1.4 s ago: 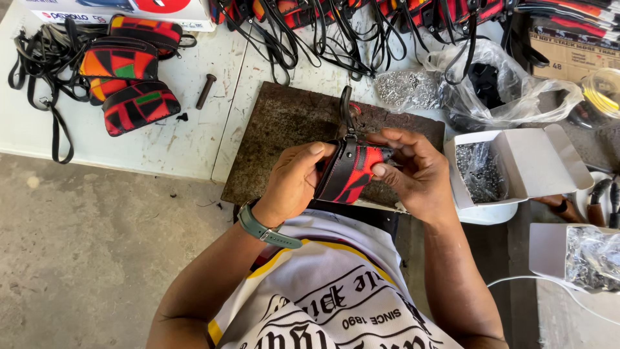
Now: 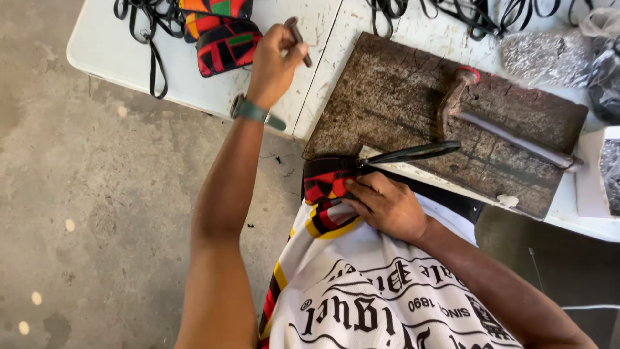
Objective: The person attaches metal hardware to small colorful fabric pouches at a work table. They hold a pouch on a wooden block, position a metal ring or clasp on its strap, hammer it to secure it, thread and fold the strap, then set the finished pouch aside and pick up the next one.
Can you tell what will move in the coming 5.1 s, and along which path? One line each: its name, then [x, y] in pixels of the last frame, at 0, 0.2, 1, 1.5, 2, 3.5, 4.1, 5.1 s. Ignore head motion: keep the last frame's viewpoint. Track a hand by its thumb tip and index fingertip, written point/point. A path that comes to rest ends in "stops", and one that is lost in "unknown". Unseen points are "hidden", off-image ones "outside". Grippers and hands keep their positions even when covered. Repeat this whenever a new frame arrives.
red patterned fabric pouch with black strap: [328, 180] [330, 179] [346, 192] [351, 188] [354, 195] [353, 201] [348, 192] [340, 193]
metal rivet punch: [298, 42] [319, 124] [344, 167] [347, 164] [353, 170] hidden [338, 161] [325, 161]
metal hammer with red-rimmed head: [489, 127] [489, 127] [487, 129] [610, 51] outside [554, 143] stops
left hand: [312, 43]/[301, 43] [323, 128]/[322, 119] [344, 179]/[345, 166] [347, 174]/[344, 163] [354, 180]/[352, 168] [364, 196]/[364, 182] [343, 170]/[344, 159] [336, 175]/[336, 165]
right hand: [349, 203]/[348, 186] [349, 203]/[347, 188] [448, 151]/[463, 142] [571, 73]/[586, 76] outside [327, 162]/[333, 149] [356, 213]/[369, 181] [358, 212]/[351, 190]

